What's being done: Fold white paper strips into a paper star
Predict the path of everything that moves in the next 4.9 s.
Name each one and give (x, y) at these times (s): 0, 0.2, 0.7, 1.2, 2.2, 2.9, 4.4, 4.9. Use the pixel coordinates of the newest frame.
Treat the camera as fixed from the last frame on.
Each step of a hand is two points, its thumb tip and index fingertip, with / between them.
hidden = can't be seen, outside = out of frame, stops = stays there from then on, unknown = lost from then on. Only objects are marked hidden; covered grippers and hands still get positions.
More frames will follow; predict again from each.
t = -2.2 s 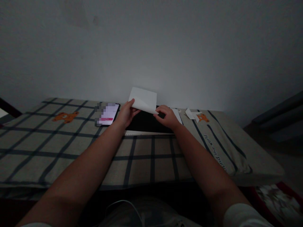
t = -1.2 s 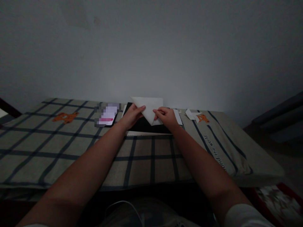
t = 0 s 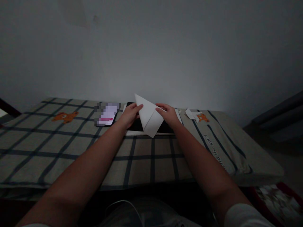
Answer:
white sheet of paper: (149, 117) (149, 116) (149, 117) (149, 119) (150, 123) (150, 124) (151, 120) (151, 120)
right hand: (156, 109)/(155, 106) (157, 109)/(155, 106) (158, 108)/(157, 108) (156, 111)/(155, 111) (156, 116)/(156, 116) (156, 117)/(155, 117) (158, 114)/(156, 114) (158, 114)/(157, 115)

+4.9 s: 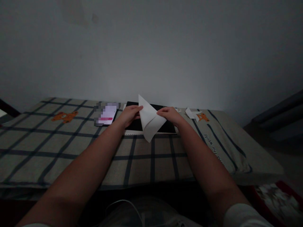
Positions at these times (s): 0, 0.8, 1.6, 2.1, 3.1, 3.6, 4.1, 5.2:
white sheet of paper: (151, 119) (150, 130) (148, 131) (147, 133) (147, 133) (147, 134) (148, 132) (147, 123)
left hand: (144, 107)/(144, 109) (149, 114)/(148, 115) (148, 111)/(147, 112) (147, 110)/(147, 112) (145, 108)/(146, 108) (144, 107)/(144, 107) unknown
right hand: (158, 114)/(156, 114) (154, 115)/(153, 115) (152, 117)/(151, 117) (151, 117)/(151, 118) (150, 118)/(151, 119) (150, 119)/(150, 119) (151, 119)/(150, 118) (154, 116)/(153, 116)

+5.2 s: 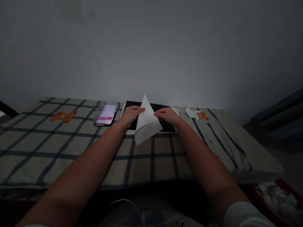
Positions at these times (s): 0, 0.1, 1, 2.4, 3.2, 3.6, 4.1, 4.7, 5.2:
white sheet of paper: (147, 123) (147, 123) (147, 123) (148, 124) (149, 118) (148, 117) (149, 117) (151, 115) (152, 112)
right hand: (154, 115)/(153, 116) (155, 115)/(153, 116) (155, 117)/(154, 117) (154, 117)/(154, 118) (157, 112)/(156, 112) (157, 113)/(155, 114) (156, 112)/(155, 113) (159, 110)/(158, 111) (160, 109)/(159, 110)

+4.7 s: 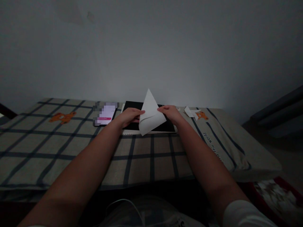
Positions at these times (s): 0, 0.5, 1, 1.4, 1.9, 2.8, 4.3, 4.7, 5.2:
white sheet of paper: (151, 115) (152, 112) (154, 110) (154, 111) (147, 119) (148, 129) (145, 137) (145, 140) (146, 141)
right hand: (158, 110)/(158, 111) (159, 109)/(158, 110) (162, 107)/(161, 107) (161, 108)/(160, 109) (155, 114)/(154, 115) (153, 114)/(152, 115) (151, 115)/(150, 115) stops

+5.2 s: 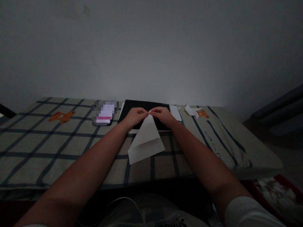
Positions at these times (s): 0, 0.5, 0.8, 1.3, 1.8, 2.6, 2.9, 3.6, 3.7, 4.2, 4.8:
white sheet of paper: (147, 140) (146, 140) (147, 140) (146, 140) (150, 134) (150, 130) (151, 128) (150, 126) (150, 125) (151, 124) (150, 120)
left hand: (150, 114)/(148, 116) (150, 114)/(149, 116) (150, 114)/(149, 116) (151, 114)/(150, 116) (150, 112)/(149, 114) (148, 112)/(147, 113) (148, 112)/(147, 113) (147, 112)/(146, 113) (146, 111)/(146, 112) stops
right hand: (150, 113)/(149, 113) (151, 110)/(150, 113) (151, 108)/(152, 114) (151, 109)/(152, 115) (152, 111)/(151, 113) (152, 112)/(151, 112) (153, 111)/(152, 112) (154, 111)/(153, 112) (153, 112)/(153, 112) (155, 112)/(154, 112) (157, 110)/(156, 111)

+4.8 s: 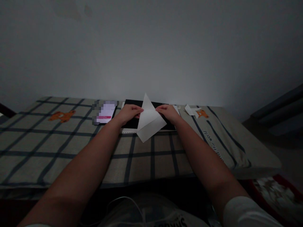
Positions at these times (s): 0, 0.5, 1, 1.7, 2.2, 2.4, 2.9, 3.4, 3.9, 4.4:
white sheet of paper: (150, 120) (150, 117) (150, 115) (151, 112) (152, 109) (153, 109) (155, 107) (155, 106) (151, 106) (149, 107)
right hand: (156, 110)/(155, 110) (156, 110)/(156, 110) (156, 109)/(156, 110) (158, 107)/(158, 108) (160, 105)/(160, 106) (161, 105)/(160, 105) (162, 104)/(162, 104) (163, 104)/(162, 104) (161, 104)/(159, 105) (159, 107)/(159, 107)

